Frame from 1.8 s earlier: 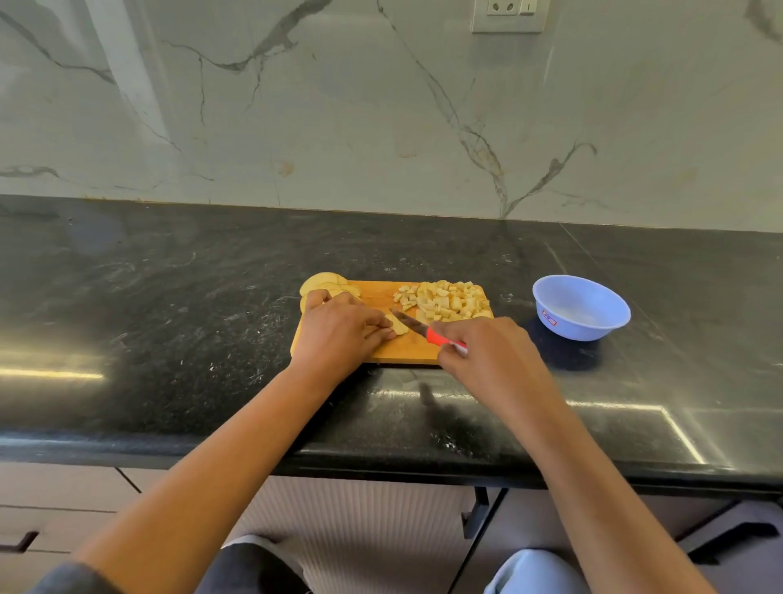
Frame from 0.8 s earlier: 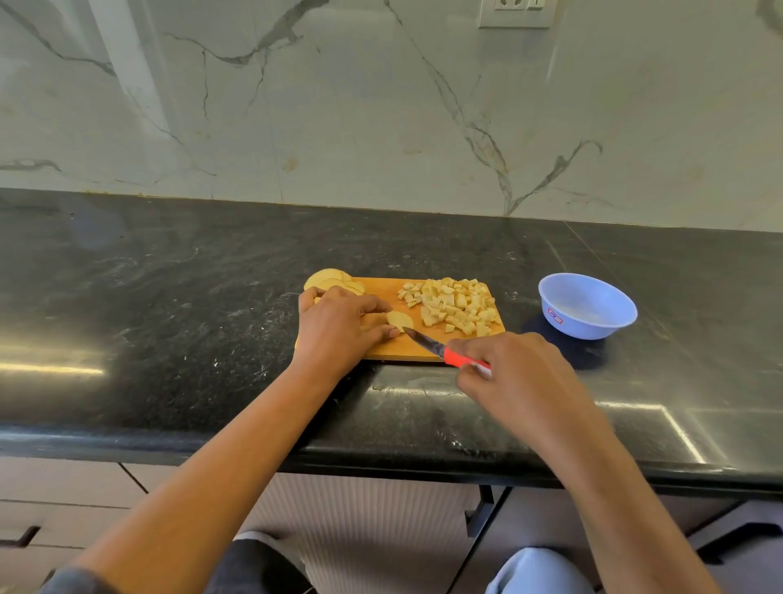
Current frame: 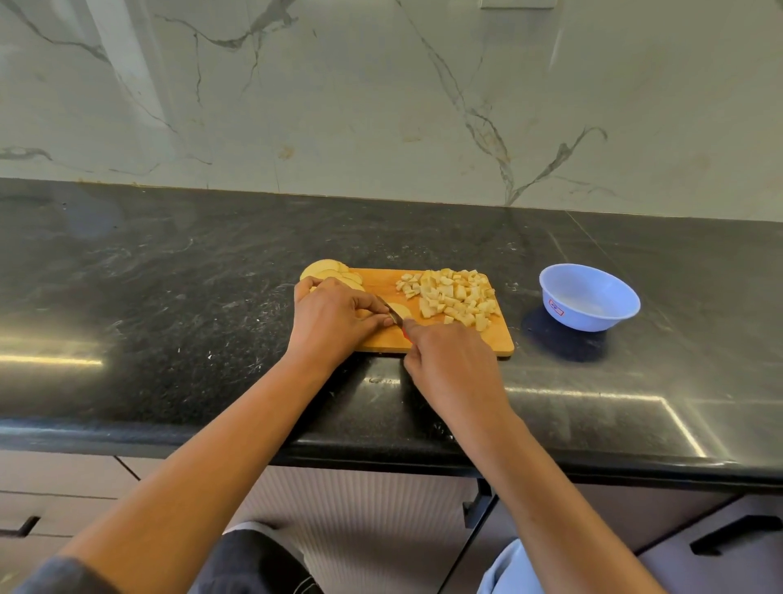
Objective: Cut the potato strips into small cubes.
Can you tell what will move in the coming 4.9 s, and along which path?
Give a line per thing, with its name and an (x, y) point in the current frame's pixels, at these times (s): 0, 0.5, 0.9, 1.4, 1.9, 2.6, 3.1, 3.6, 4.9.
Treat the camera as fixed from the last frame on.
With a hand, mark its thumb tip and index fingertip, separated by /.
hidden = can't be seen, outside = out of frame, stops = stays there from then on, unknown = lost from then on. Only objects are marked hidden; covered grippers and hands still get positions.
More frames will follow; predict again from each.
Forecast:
small knife with red handle: (405, 326) (457, 357) (464, 351) (446, 347) (439, 342) (440, 341) (443, 340) (440, 341) (449, 346)
left hand: (392, 307)/(385, 302) (391, 312)/(394, 281) (387, 315)/(422, 310) (394, 312)/(399, 301) (408, 311)/(408, 299) (397, 319)/(396, 300) (395, 319)/(390, 302) (400, 319)/(399, 300) (408, 317)/(406, 305)
right hand: (406, 329)/(398, 295) (471, 365)/(446, 336) (480, 366)/(459, 328) (458, 355)/(442, 318) (445, 341)/(438, 302) (451, 344)/(436, 319) (449, 342)/(438, 308) (446, 342)/(436, 308) (460, 345)/(451, 305)

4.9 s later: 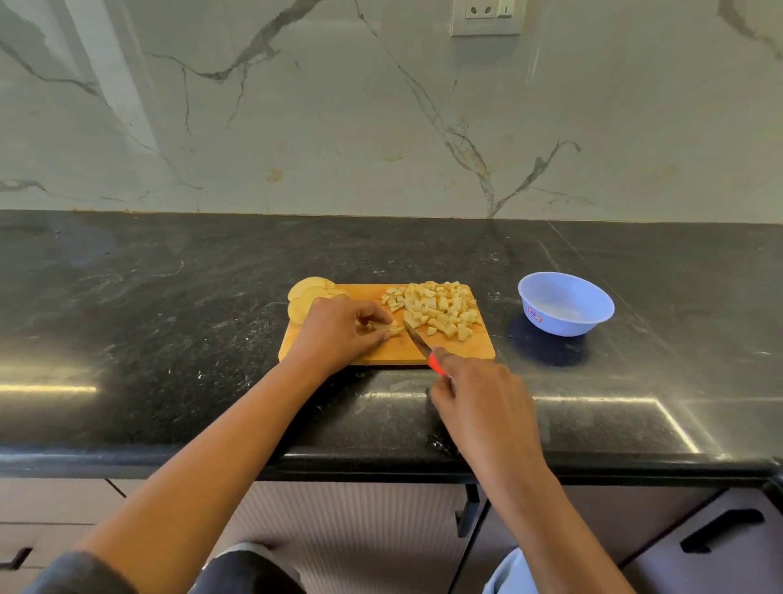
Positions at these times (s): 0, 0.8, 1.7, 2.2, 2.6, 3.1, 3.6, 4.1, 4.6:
small knife with red handle: (429, 355) (428, 343) (427, 350) (440, 355) (440, 362) (422, 349) (401, 334) (419, 338) (405, 343)
right hand: (439, 354)/(430, 316) (435, 339)/(426, 304) (429, 354)/(426, 310) (444, 377)/(438, 343) (445, 364)/(435, 328) (426, 351)/(420, 312) (406, 345)/(401, 302) (422, 343)/(417, 306) (408, 345)/(401, 304)

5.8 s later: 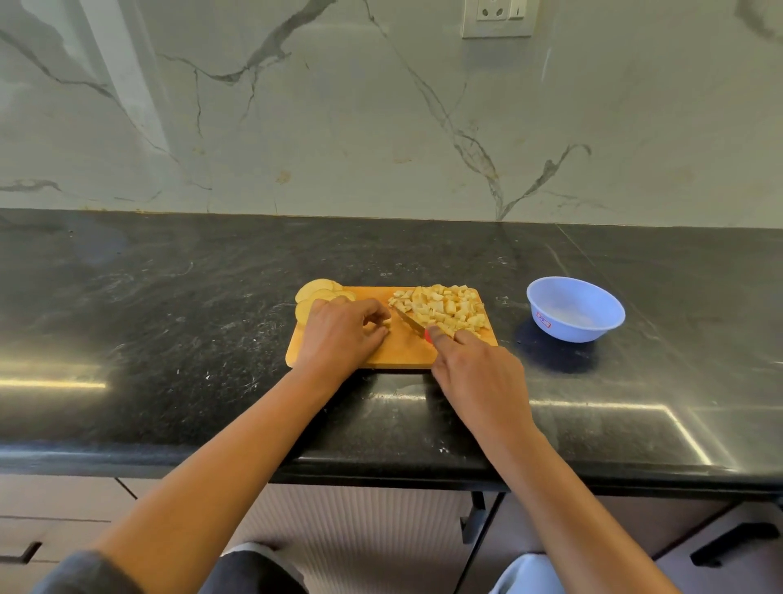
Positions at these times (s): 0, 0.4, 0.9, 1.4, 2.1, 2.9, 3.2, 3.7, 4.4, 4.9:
small knife with red handle: (425, 333) (448, 324) (455, 317) (414, 324) (433, 322) (412, 342) (405, 336) (422, 356) (394, 341) (421, 359)
small potato end piece: hidden (317, 334) (317, 334) (317, 334) hidden hidden hidden (381, 329) (378, 329) (388, 336)
left hand: (388, 323)/(387, 310) (409, 304)/(411, 290) (417, 298)/(433, 272) (289, 321)/(285, 314) (362, 332)/(360, 330) (379, 341)/(387, 332) (381, 343)/(385, 334) (379, 343)/(385, 331) (376, 339)/(383, 332) (383, 337)/(389, 329)
right hand: (435, 360)/(432, 326) (459, 356)/(454, 324) (470, 353)/(463, 318) (435, 354)/(423, 323) (449, 342)/(440, 309) (422, 348)/(408, 319) (412, 337)/(400, 310) (428, 357)/(411, 322) (397, 345)/(387, 309) (431, 388)/(418, 354)

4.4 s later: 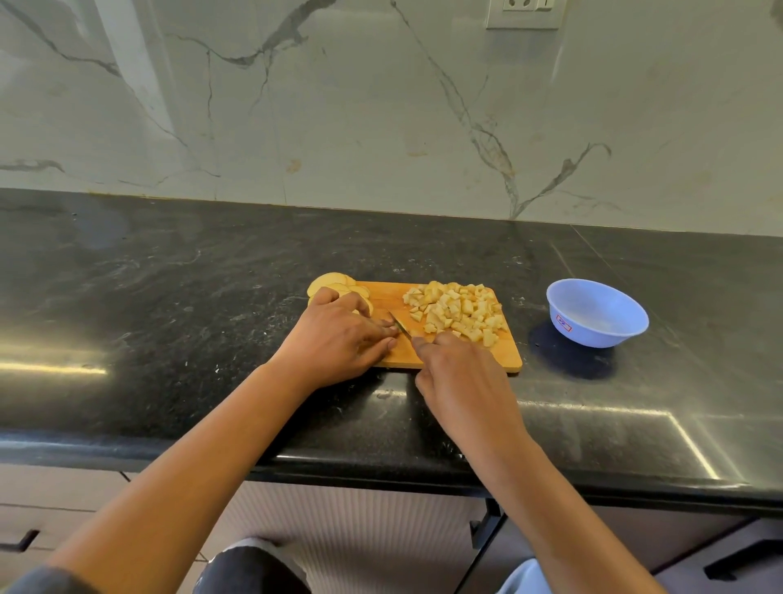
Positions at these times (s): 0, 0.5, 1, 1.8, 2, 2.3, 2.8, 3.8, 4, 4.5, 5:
small knife with red handle: (412, 340) (440, 361) (447, 357) (472, 379) (481, 380) (460, 374) (449, 361) (447, 363) (441, 364) (436, 363) (463, 344)
small potato end piece: (394, 327) (404, 335) (406, 338) (416, 338) (418, 338) (417, 335) (413, 333) (416, 339) (412, 337) hidden hidden
left hand: (393, 338)/(397, 330) (399, 336)/(404, 327) (406, 340)/(427, 306) (407, 341)/(422, 331) (410, 341)/(417, 333) (418, 337)/(419, 321) (418, 337)/(410, 317) (417, 332)/(413, 321) (414, 334)/(411, 327) (414, 338)/(411, 330) (413, 331)/(414, 317)
right hand: (415, 345)/(405, 307) (449, 391)/(436, 355) (460, 376)/(449, 344) (496, 405)/(482, 373) (501, 411)/(487, 376) (471, 400)/(459, 360) (451, 397)/(449, 358) (450, 407)/(449, 364) (440, 409)/(439, 366) (437, 376)/(430, 328) (473, 401)/(470, 352)

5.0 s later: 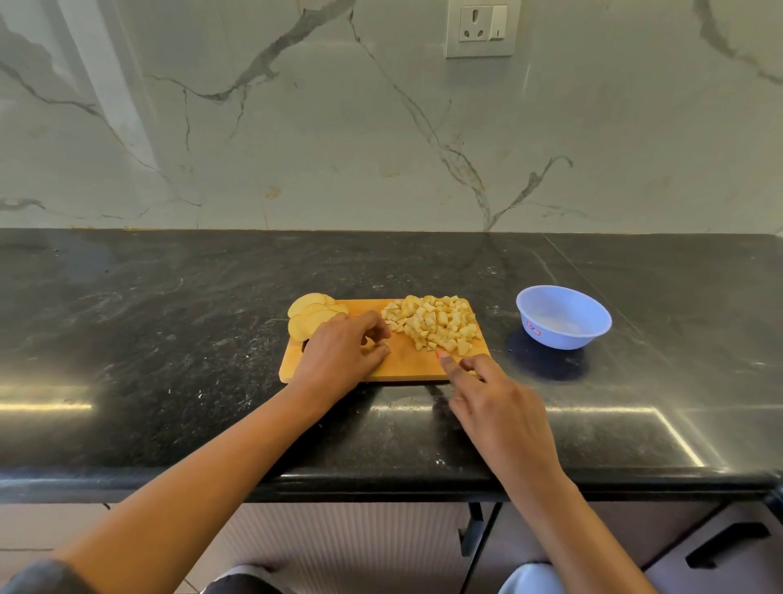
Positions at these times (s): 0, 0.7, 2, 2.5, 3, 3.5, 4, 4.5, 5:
small knife with red handle: (438, 354) (463, 336) (418, 328) (423, 320) (414, 332) (411, 347) (402, 347) (397, 354) (405, 347)
large round potato slice: (321, 322) (321, 322) (324, 330) (371, 358) (373, 360) (367, 350) stops
left hand: (390, 344)/(390, 331) (428, 314)/(440, 297) (339, 331)/(318, 302) (368, 329)/(375, 319) (388, 367)/(371, 340) (372, 350)/(374, 333) (374, 350)/(370, 333) (373, 350)/(368, 335) (371, 352)/(365, 337)
right hand: (451, 408)/(445, 361) (477, 381)/(467, 340) (428, 348)/(417, 318) (434, 340)/(428, 309) (432, 346)/(426, 316) (429, 358)/(422, 329) (423, 357)/(411, 333) (414, 365)/(398, 345) (425, 353)/(404, 329)

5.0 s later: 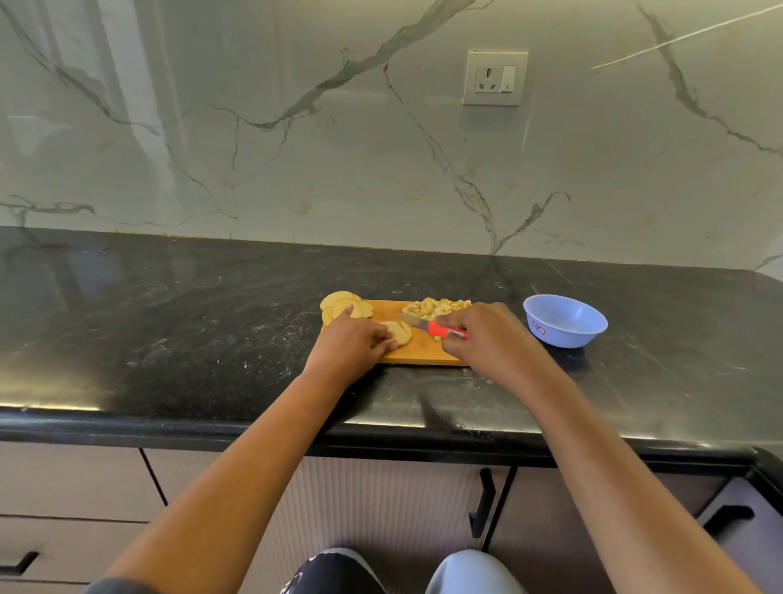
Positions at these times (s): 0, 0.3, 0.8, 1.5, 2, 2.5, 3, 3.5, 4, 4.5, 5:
small knife with red handle: (431, 327) (414, 329) (410, 330) (411, 332) (422, 356) (410, 338) (405, 346) (452, 345) (447, 335) (461, 329) (440, 346)
left hand: (397, 336)/(390, 326) (395, 337)/(388, 330) (395, 335)/(389, 325) (390, 335)/(384, 329) (389, 333)/(382, 332) (382, 338)/(380, 342) (388, 334)/(384, 333) (377, 338)/(376, 305) (390, 335)/(393, 308) (394, 341)/(412, 323) (405, 337)/(391, 316)
right hand: (449, 331)/(429, 313) (429, 332)/(413, 313) (423, 338)/(408, 320) (425, 339)/(409, 319) (440, 366)/(425, 361) (424, 348)/(407, 326) (413, 354)/(402, 345) (470, 364)/(452, 333) (457, 348)/(449, 320) (474, 346)/(466, 320) (448, 355)/(438, 328)

